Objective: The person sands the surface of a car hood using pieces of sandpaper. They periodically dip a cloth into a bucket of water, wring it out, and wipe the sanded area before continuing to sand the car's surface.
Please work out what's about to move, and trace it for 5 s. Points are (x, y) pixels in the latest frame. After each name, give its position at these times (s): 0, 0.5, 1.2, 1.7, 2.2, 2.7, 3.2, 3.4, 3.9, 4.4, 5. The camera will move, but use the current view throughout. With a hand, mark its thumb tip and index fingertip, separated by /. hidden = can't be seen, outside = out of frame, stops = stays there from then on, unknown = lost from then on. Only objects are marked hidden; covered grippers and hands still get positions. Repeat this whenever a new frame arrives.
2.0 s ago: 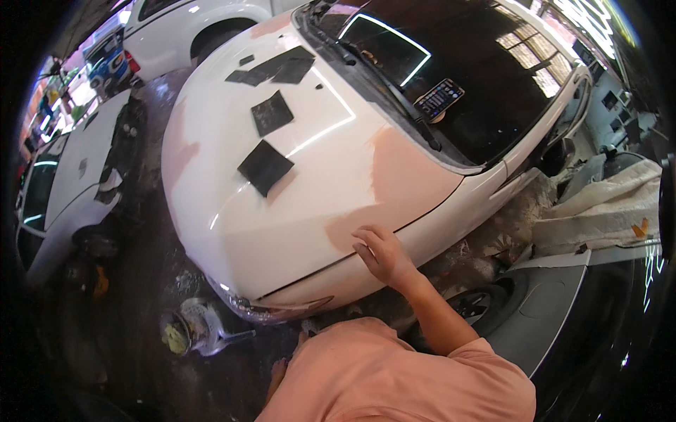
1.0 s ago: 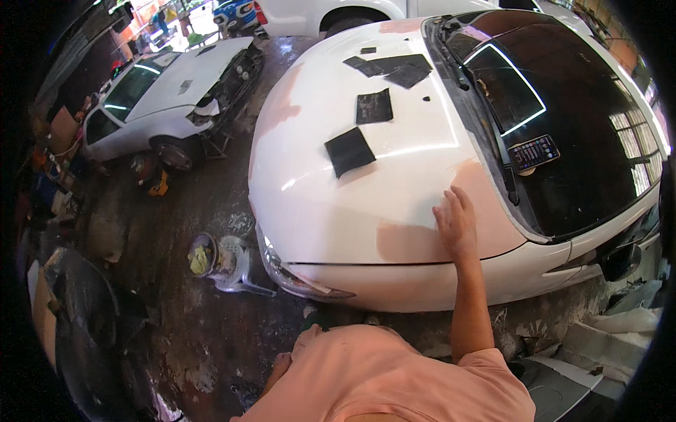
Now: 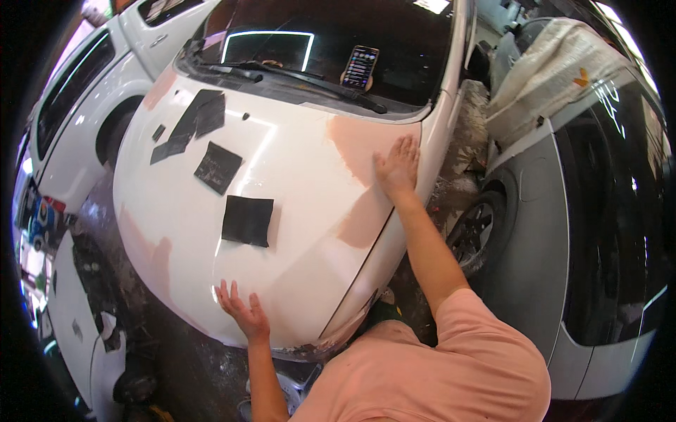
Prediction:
dusty black sandpaper square: (218, 168) (218, 168) (218, 168) (223, 173) (235, 198) (245, 194) stops
large black sandpaper sheet: (191, 119) (191, 119) (191, 119) (191, 119) (191, 119) (191, 119) (191, 120) (188, 115) (206, 140) (240, 168) (240, 168)
worn dark grey sandpaper square: (210, 115) (210, 115) (210, 115) (210, 115) (210, 115) (210, 115) (210, 115) (217, 114) (232, 118) (283, 155) (283, 155)
small dark sandpaper piece: (159, 154) (159, 154) (159, 154) (159, 154) (159, 154) (159, 154) (159, 154) (159, 154) (159, 154) (159, 154) (172, 141)
left hand: (252, 295)/(232, 283) (275, 290)/(246, 277) (198, 152)/(189, 141) (213, 158)/(216, 152) (227, 185)/(229, 179) (179, 144)/(167, 142) (183, 148)/(174, 140) (184, 138)/(179, 131) (203, 155)/(199, 151) (231, 180)/(216, 168) (166, 140)/(165, 140)
right hand: (377, 154)/(404, 137) (360, 187)/(385, 164) (356, 145)/(371, 124) (361, 145)/(374, 126) (360, 147)/(373, 127) (365, 149)/(377, 130) stops

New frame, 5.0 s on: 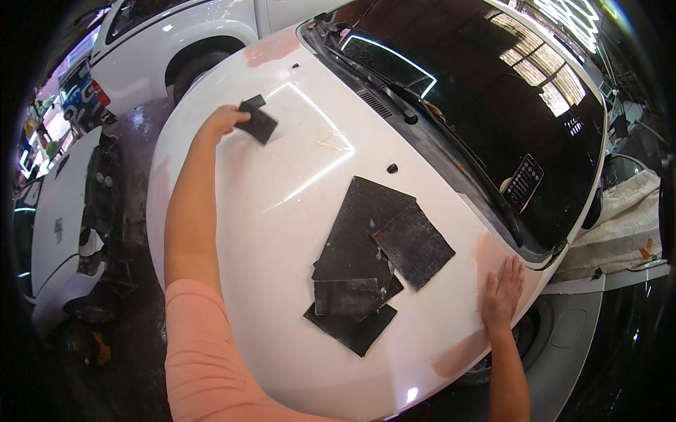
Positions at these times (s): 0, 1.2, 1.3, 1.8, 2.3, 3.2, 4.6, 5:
large black sandpaper sheet: (355, 234) (353, 241) (353, 243) (398, 262) (380, 271) stops
worn dark grey sandpaper square: (413, 247) (413, 247) (413, 247) (448, 267) (425, 262) stops
small dark sandpaper piece: (257, 123) (365, 223) (365, 223) (418, 239) (407, 243) hidden hidden hidden
left hand: (249, 116)/(246, 115) (355, 266)/(313, 234) (350, 270)/(311, 239) (369, 265)/(368, 234) (343, 377)/(330, 365) outside outside outside

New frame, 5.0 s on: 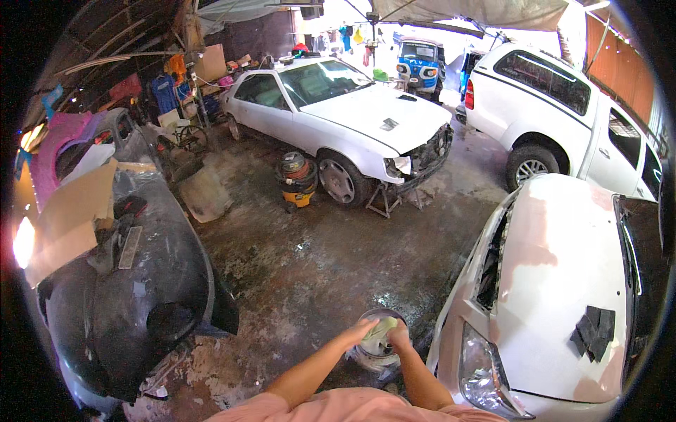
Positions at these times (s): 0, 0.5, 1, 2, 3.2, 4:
green cloth: (380, 331) (360, 327) (378, 313) hidden (255, 327) (311, 202)
left hand: (376, 317)/(371, 320) (373, 307)/(377, 324) (383, 303)/(387, 310) (377, 321)/(370, 314) (250, 312)/(250, 310) (307, 176)/(319, 189)
right hand: (385, 330)/(385, 321) (351, 336)/(352, 322) (390, 289)/(384, 292) (368, 295)/(374, 305) (231, 286)/(233, 283) (330, 161)/(313, 153)

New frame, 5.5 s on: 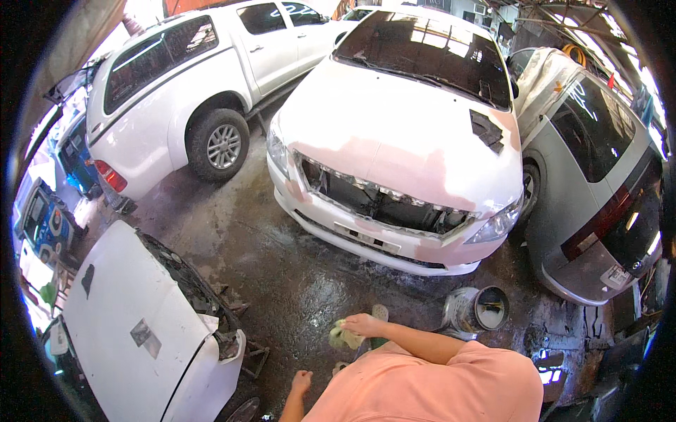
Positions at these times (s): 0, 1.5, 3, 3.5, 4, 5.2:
green cloth: (345, 335) (368, 134) (466, 158) (418, 122) (382, 83) (451, 123)
left hand: (314, 370)/(312, 374) (382, 133)/(370, 123) (472, 175)/(477, 163) (417, 129)/(419, 125) (379, 81)/(380, 73) (453, 131)/(454, 122)
right hand: (347, 327)/(348, 325) (450, 318)/(451, 320) (397, 319)/(398, 322) (394, 324)/(398, 325) (408, 314)/(410, 316) (386, 327)/(387, 330)

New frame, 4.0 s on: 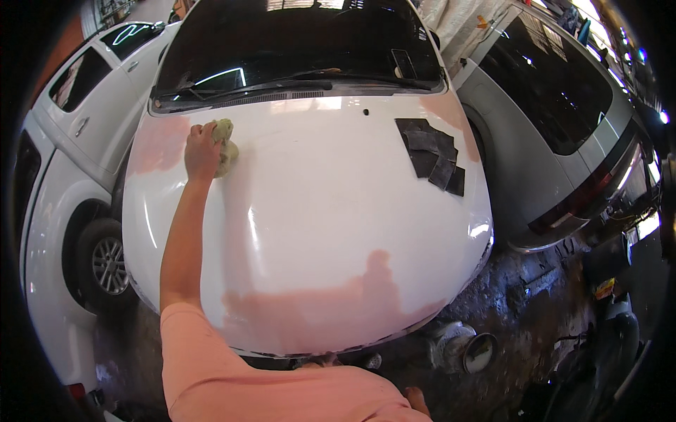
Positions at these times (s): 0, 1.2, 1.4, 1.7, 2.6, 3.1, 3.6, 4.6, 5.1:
green cloth: (222, 147) (369, 163) (381, 211) (383, 246) (450, 357) (455, 365) (460, 374) (483, 204) (470, 154)
left hand: (215, 145)/(211, 128) (378, 179)/(375, 159) (381, 227)/(384, 208) (380, 266)/(388, 250) (460, 353)/(457, 347) (449, 368)/(445, 361) (466, 373)/(454, 367) (491, 215)/(480, 203) (477, 159)/(466, 148)
right hand: (401, 396)/(403, 394) (387, 414)/(388, 412) (392, 421)/(390, 421) outside outside (528, 385)/(525, 385) (532, 329)/(529, 331) (510, 229)/(509, 230) (492, 181)/(487, 181)

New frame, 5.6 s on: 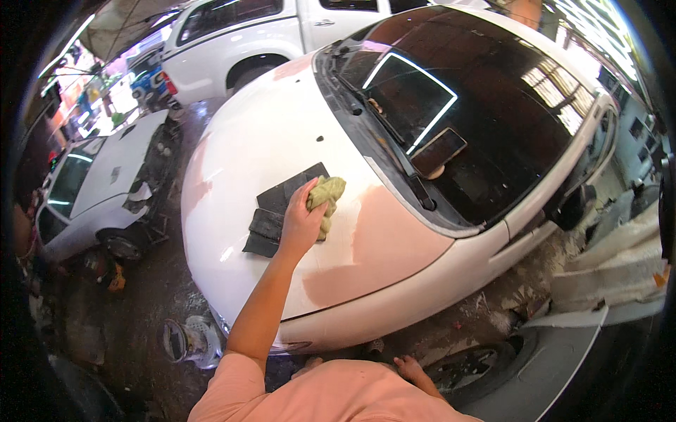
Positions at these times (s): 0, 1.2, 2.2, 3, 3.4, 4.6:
green cloth: (325, 198) (335, 175) stops
worn dark grey sandpaper square: (312, 224) (312, 224) (274, 194) (336, 255) (332, 258) (412, 215)
left hand: (322, 205)/(315, 181) (299, 256)/(287, 240) (244, 183)/(251, 184) (331, 299)/(334, 288) (316, 318)/(310, 305) (179, 346)/(179, 344)
right hand: (394, 358)/(400, 359) (384, 310)/(383, 308) (360, 238)/(365, 221) (350, 259)/(345, 253) (349, 263)/(345, 253) (424, 210)/(425, 212)

